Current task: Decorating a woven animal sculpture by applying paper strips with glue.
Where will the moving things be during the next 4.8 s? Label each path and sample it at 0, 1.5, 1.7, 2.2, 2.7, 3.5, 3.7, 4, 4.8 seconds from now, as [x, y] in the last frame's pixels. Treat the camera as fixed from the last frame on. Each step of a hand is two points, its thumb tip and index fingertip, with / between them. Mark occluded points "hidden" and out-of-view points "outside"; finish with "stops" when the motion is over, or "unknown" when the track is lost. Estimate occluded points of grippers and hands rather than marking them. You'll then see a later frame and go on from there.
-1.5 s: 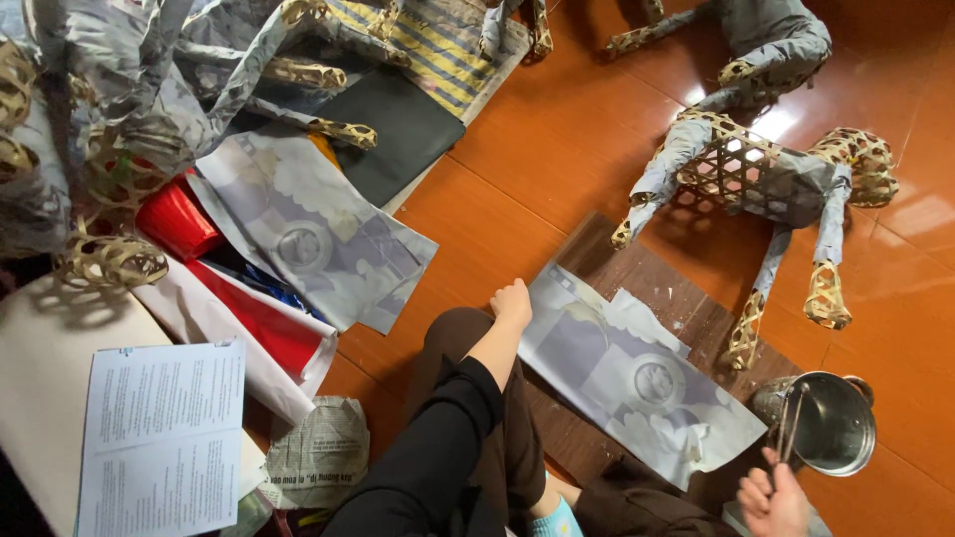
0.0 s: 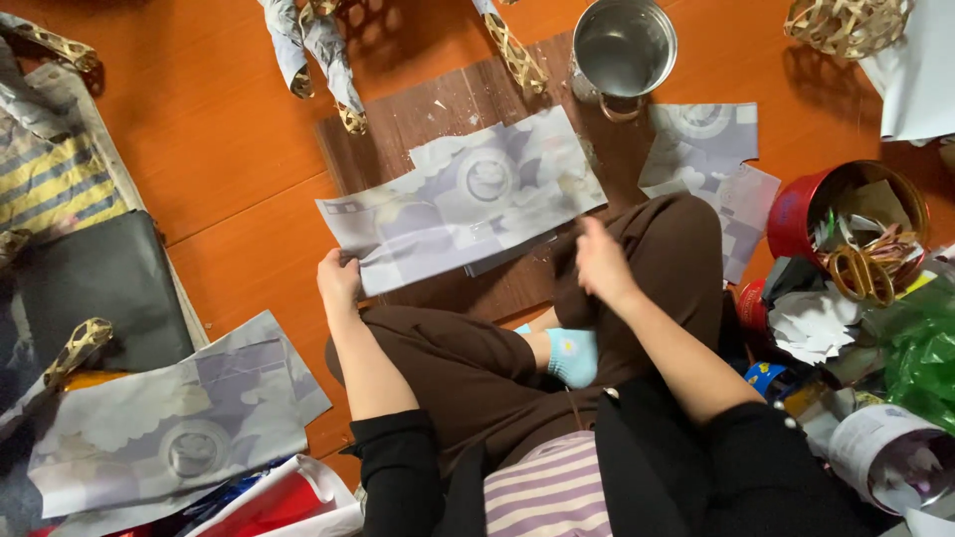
long grey patterned paper strip: [463, 201] [485, 197] [475, 192] [438, 203] [431, 228] [352, 231] [356, 221] [337, 216] [418, 186]
wooden glue sticks: hidden [555, 253] [553, 221] [624, 93] [605, 130] [377, 246] [366, 210] [409, 299] [523, 170]
left hand: [355, 259]/[352, 251] [350, 258]/[347, 246] [351, 257]/[348, 247] [364, 249]/[359, 238] [370, 261]/[358, 251] [381, 272]/[372, 252] [382, 268]/[388, 273] [363, 259]/[374, 254] [376, 259]/[379, 258]
right hand: [580, 243]/[577, 222] [554, 283]/[548, 279] [559, 245]/[556, 246] [640, 125]/[643, 121] [620, 170]/[601, 165] [446, 266]/[408, 241] [431, 248]/[403, 220] [473, 325]/[452, 301] [532, 219]/[529, 217]

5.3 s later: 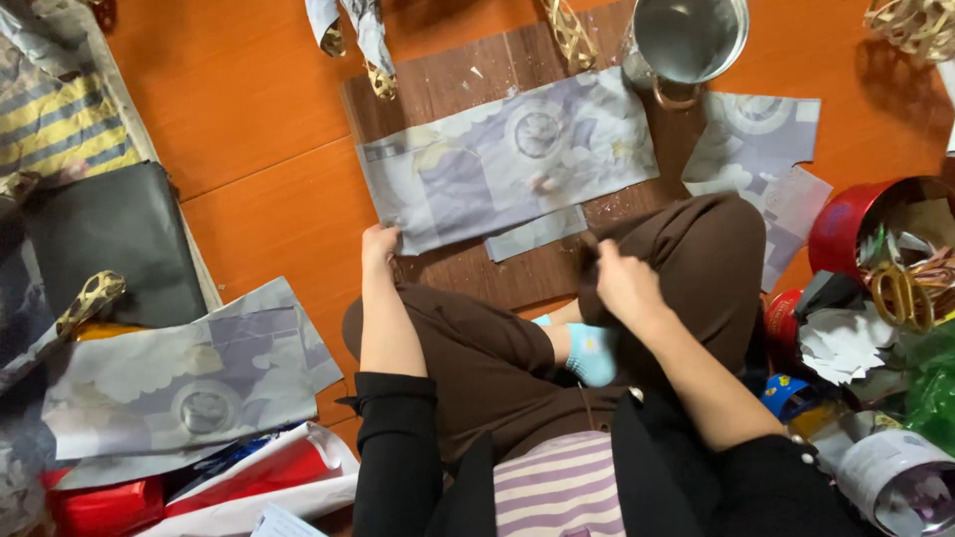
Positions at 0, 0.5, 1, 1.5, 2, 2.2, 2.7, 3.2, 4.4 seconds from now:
long grey patterned paper strip: [507, 161] [511, 161] [516, 155] [519, 159] [505, 155] [497, 159] [494, 181] [493, 170] [493, 170]
wooden glue sticks: [571, 218] [528, 150] [513, 243] [608, 147] [475, 181] [433, 186] [691, 93] [675, 85] [675, 85]
woven bamboo animal with paper-wrapped legs: [425, 15] [425, 15] [425, 15] [425, 15] [425, 15] [425, 15] [425, 15] [425, 15] outside
left hand: [401, 220]/[402, 217] [401, 224]/[401, 226] [395, 222]/[397, 215] [398, 231]/[398, 227] [392, 226]/[391, 221] [392, 230]/[388, 221] [391, 228]/[385, 223] [383, 226]/[359, 211] [382, 195]/[377, 203]
right hand: [599, 262]/[606, 250] [545, 206]/[552, 189] [532, 282]/[531, 280] [580, 179]/[579, 183] [498, 229]/[496, 210] [480, 230]/[470, 205] [704, 135]/[713, 124] outside [355, 29]/[354, 18]

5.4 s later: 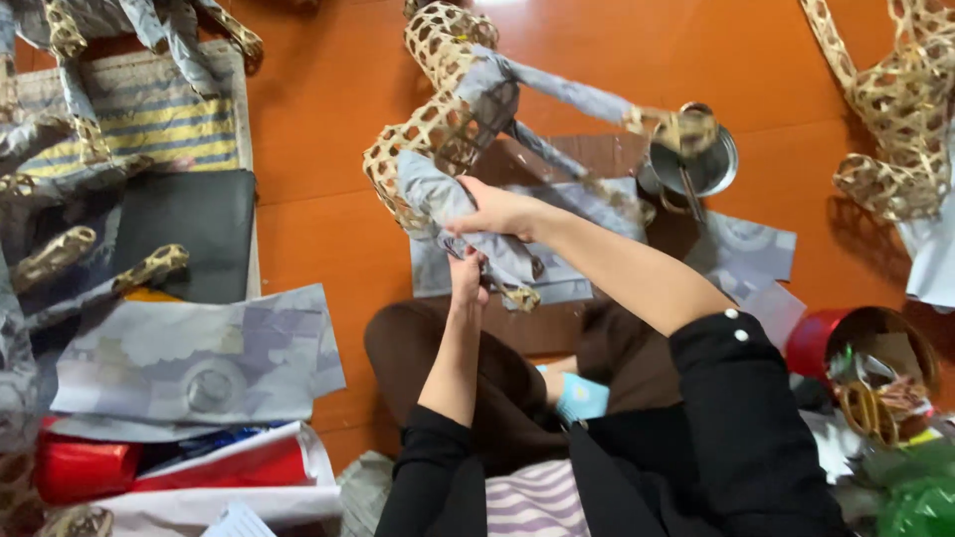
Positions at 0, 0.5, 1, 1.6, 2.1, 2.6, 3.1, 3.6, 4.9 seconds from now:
woven bamboo animal with paper-wrapped legs: [455, 134] [545, 150] [532, 171] [537, 196] [524, 195] [518, 192] [528, 167] [532, 144] [539, 122]
left hand: [482, 242]/[468, 234] [519, 282]/[514, 264] [512, 295]/[505, 276] [502, 274]/[491, 258] [505, 274]/[490, 257] [494, 284]/[484, 261] [450, 212]/[433, 189] [522, 175]/[492, 153] [519, 179]/[489, 151]
right hand: [450, 221]/[456, 185] [589, 285]/[584, 264] [577, 289]/[582, 259] [571, 279]/[572, 263] [563, 273]/[567, 262] [561, 284]/[564, 263] [605, 221]/[602, 207] [530, 190]/[600, 109] [543, 177]/[599, 111]

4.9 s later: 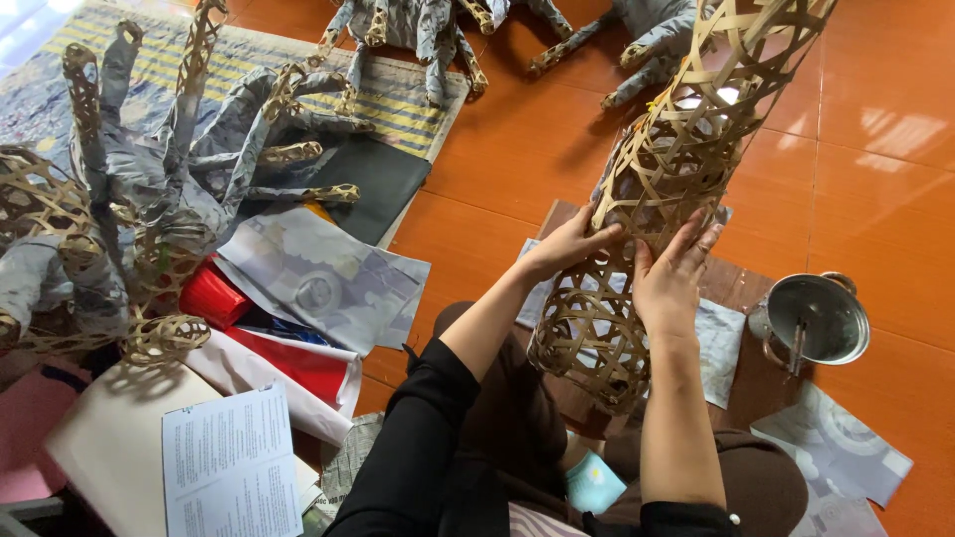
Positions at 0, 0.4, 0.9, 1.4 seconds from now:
woven bamboo animal with paper-wrapped legs: [657, 201] [656, 204] [655, 201] [649, 219]
left hand: [619, 227]/[610, 208] [611, 221]/[603, 206] [621, 239]/[600, 185] [575, 255]/[551, 221]

